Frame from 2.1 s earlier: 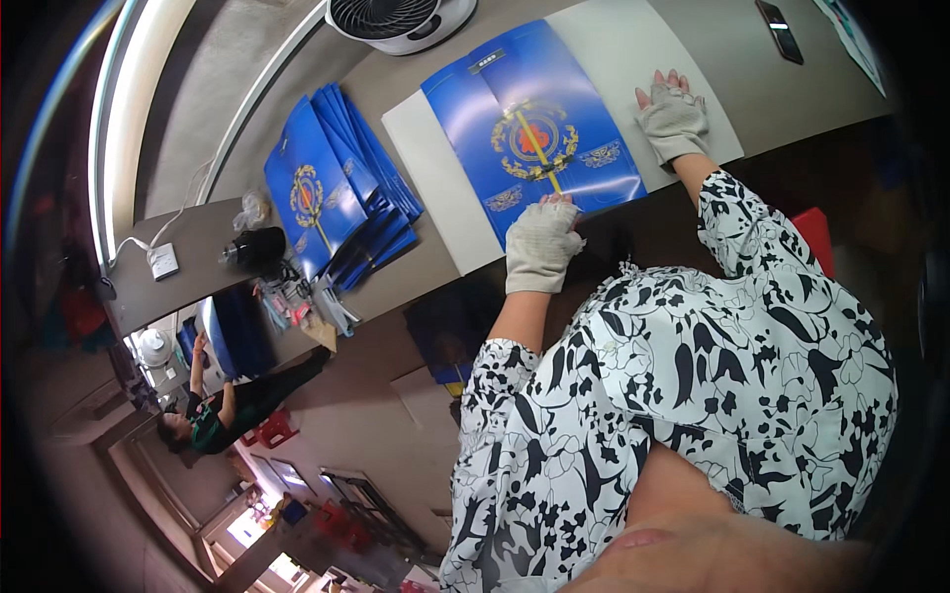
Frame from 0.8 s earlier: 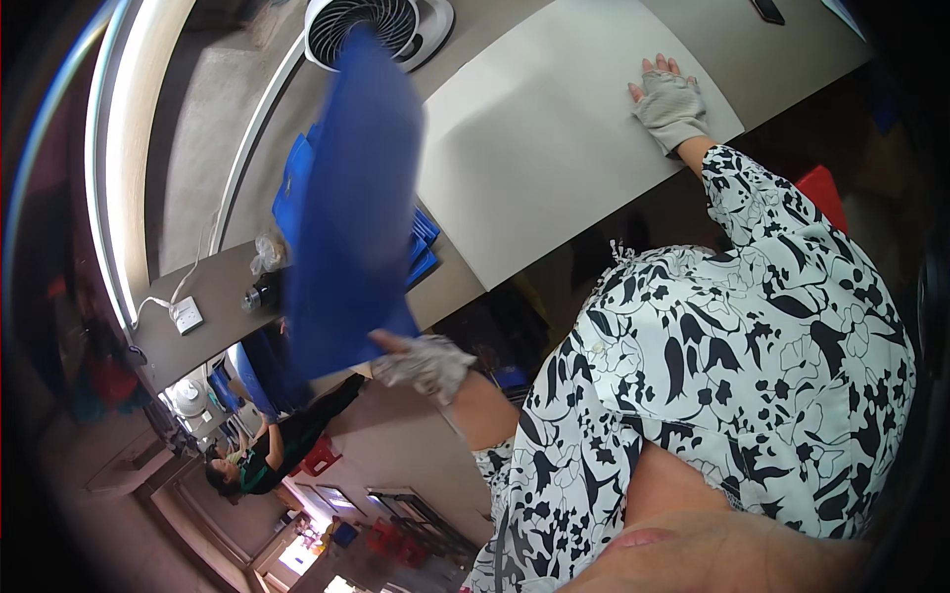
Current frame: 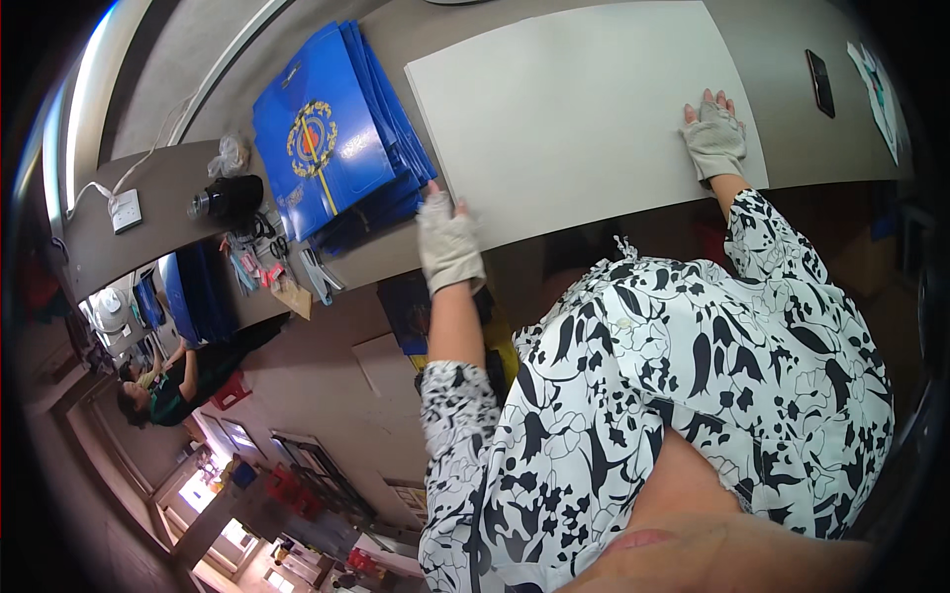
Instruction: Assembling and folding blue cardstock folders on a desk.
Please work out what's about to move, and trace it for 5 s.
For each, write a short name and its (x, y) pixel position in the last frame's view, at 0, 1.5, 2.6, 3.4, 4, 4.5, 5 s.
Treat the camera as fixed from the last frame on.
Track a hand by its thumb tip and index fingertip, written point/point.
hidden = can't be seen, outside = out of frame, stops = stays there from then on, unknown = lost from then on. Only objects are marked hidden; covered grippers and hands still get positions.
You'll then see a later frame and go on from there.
blue cardstock folder with gold emblem: (586, 119) (609, 99) (576, 127) (580, 128) (581, 131) (576, 125) (575, 122)
left hand: (460, 201)/(430, 185) (515, 197)/(492, 168) (455, 198)/(422, 185) (562, 137)/(551, 100) (563, 139)/(553, 103) (574, 193)/(561, 155) unknown
right hand: (687, 110)/(708, 91) (694, 103)/(714, 86) (669, 111)/(690, 91) (652, 109)/(674, 84) (573, 148)/(582, 157) (577, 155)/(585, 171) (578, 147)/(587, 166)

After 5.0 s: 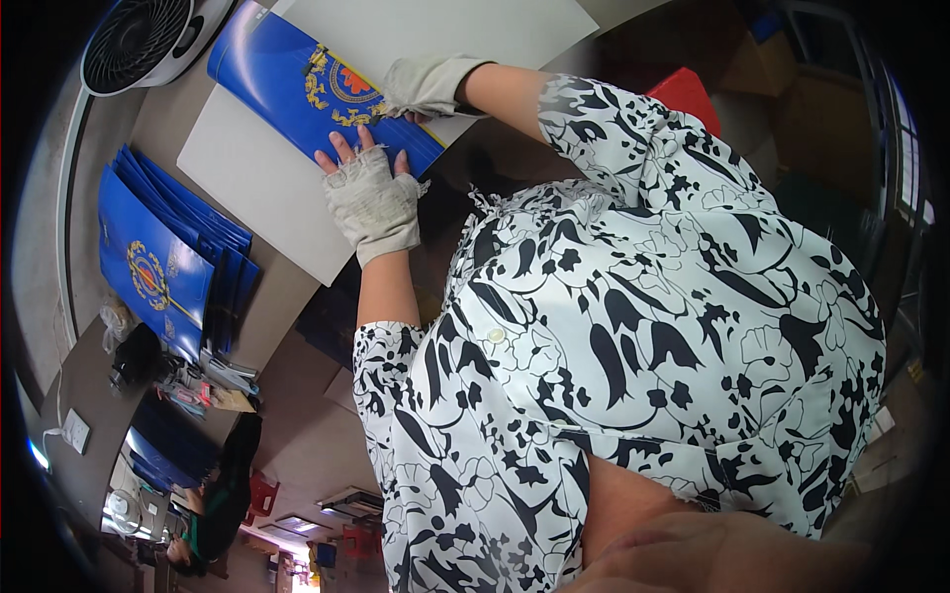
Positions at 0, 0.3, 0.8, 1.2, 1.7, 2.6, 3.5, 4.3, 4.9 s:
blue cardstock folder with gold emblem: (378, 74) (380, 71) (378, 71) (378, 72) (384, 72) (422, 104) (374, 74) (354, 99) (329, 109)
right hand: (379, 107)/(401, 120) (382, 104)/(402, 116) (388, 107)/(396, 89) (387, 157)/(367, 113) (399, 158)/(377, 113) (430, 206)/(413, 158) (383, 166)/(360, 116) (490, 2)/outside (377, 142)/(342, 94)

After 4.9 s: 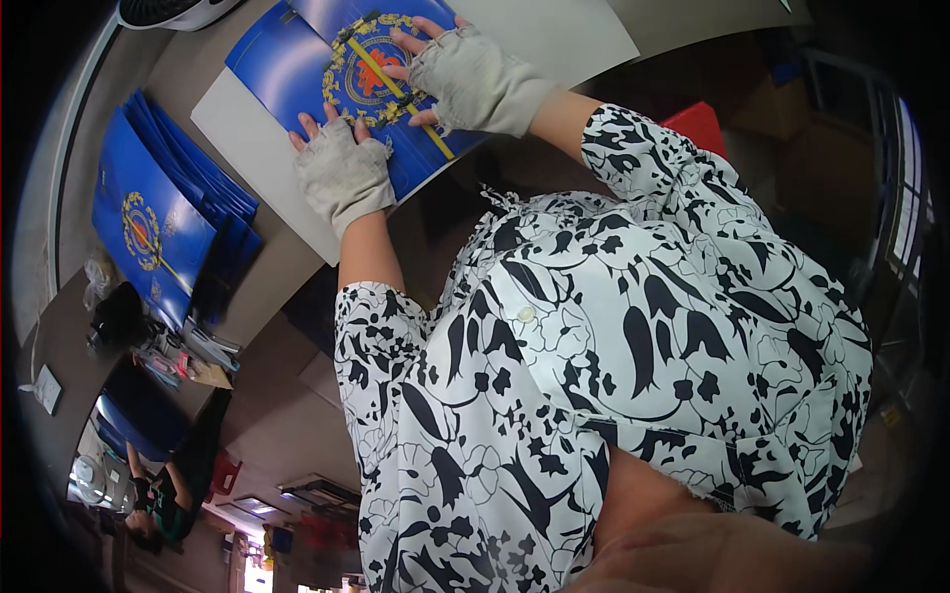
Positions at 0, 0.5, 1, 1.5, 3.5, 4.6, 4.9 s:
blue cardstock folder with gold emblem: (371, 74) (373, 73) (375, 71) (399, 60) (173, 220) (131, 233) (131, 233)
blue cardstock folder with gold emblem: (249, 148) (249, 148) (249, 148) (249, 148) (249, 148) (249, 148) (421, 75)
left hand: (360, 125)/(325, 107) (360, 120)/(327, 103) (404, 120)/(389, 89) (427, 130)/(406, 92) (253, 332)/(257, 351) (308, 204)/(264, 196) (309, 192)/(267, 198)

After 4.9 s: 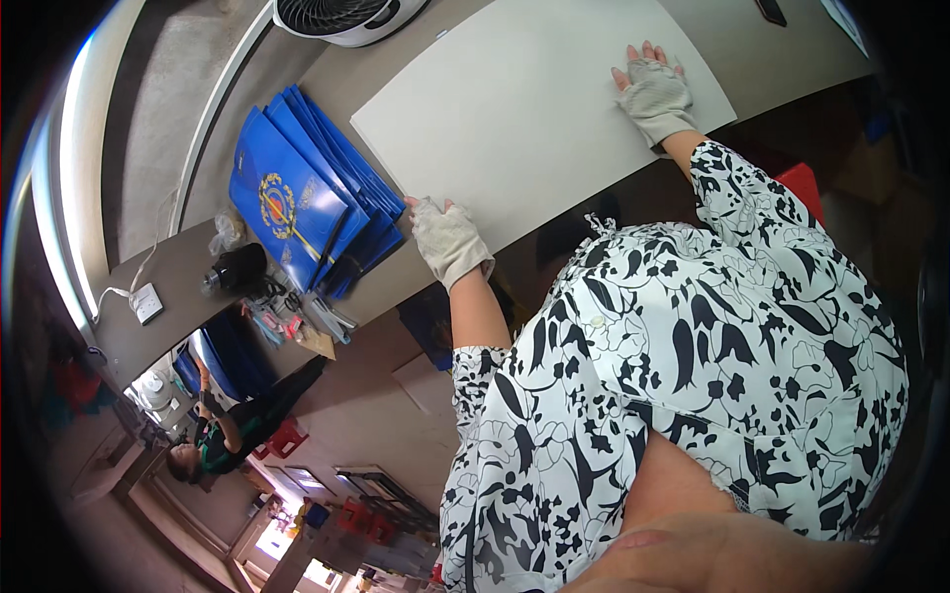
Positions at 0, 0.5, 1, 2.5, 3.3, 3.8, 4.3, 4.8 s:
blue cardstock folder with gold emblem: (537, 116) (544, 112) hidden (545, 96) (543, 96) (541, 95) (544, 91) (537, 99)
left hand: (445, 202)/(408, 201) (489, 136)/(433, 108) unknown
right hand: (619, 75)/(633, 48) (602, 73)/(617, 45) (563, 100)/(575, 72) (534, 121)/(544, 136) (530, 127)/(540, 139) (531, 127)/(540, 136) (535, 128)/(537, 118) (529, 163)/(514, 123)

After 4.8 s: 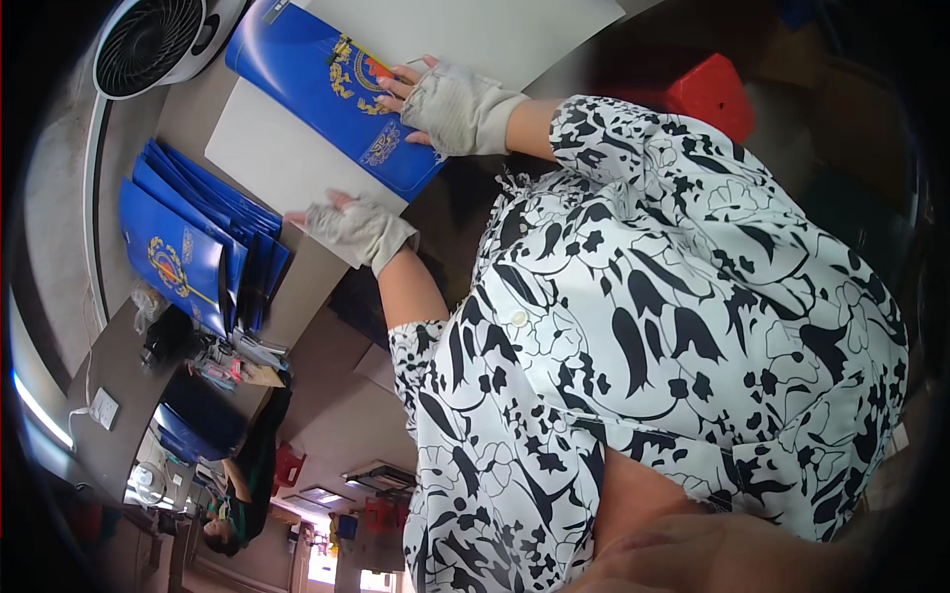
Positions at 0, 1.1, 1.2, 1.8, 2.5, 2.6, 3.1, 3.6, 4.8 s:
blue cardstock folder with gold emblem: (404, 62) (480, 88) (484, 92) (423, 68) (411, 61) (421, 56) (419, 64) (406, 66) (389, 74)
left hand: (363, 160)/(312, 168) (276, 54)/(253, 76) (278, 52)/(253, 73) (392, 170)/(351, 166) (320, 113)/(303, 118) (334, 124)/(317, 130) (354, 136)/(317, 133) (373, 118)/(343, 107) (374, 115)/(343, 101)
right hand: (417, 131)/(393, 93) (484, 190)/(471, 138) (486, 190)/(474, 138) (432, 143)/(413, 99) (419, 132)/(404, 89) (436, 102)/(431, 57) outside (453, 94)/(408, 27) (440, 115)/(409, 70)

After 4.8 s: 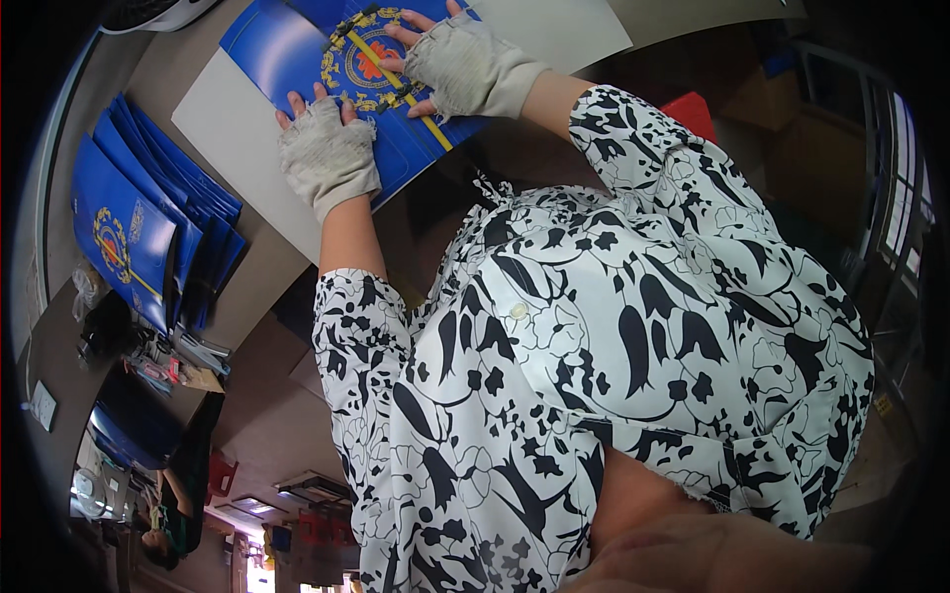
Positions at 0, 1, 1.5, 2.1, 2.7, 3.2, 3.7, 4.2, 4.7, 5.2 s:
blue cardstock folder with gold emblem: (371, 62) (397, 63) (402, 63) (409, 58) (379, 52) (371, 53) stops
left hand: (346, 105)/(316, 87) (425, 167)/(388, 111) (425, 166)/(384, 110) (425, 164)/(387, 115) (427, 163)/(386, 110) (429, 162)/(386, 109) (429, 161)/(397, 110) stops
right hand: (418, 111)/(393, 61) (497, 90)/(514, 49) (516, 72)/(533, 58) (614, 57)/(605, 72) (407, 109)/(400, 16) (406, 112)/(381, 54) (414, 118)/(388, 64) (442, 148)/(411, 107) (445, 146)/(417, 110) (449, 146)/(424, 140)

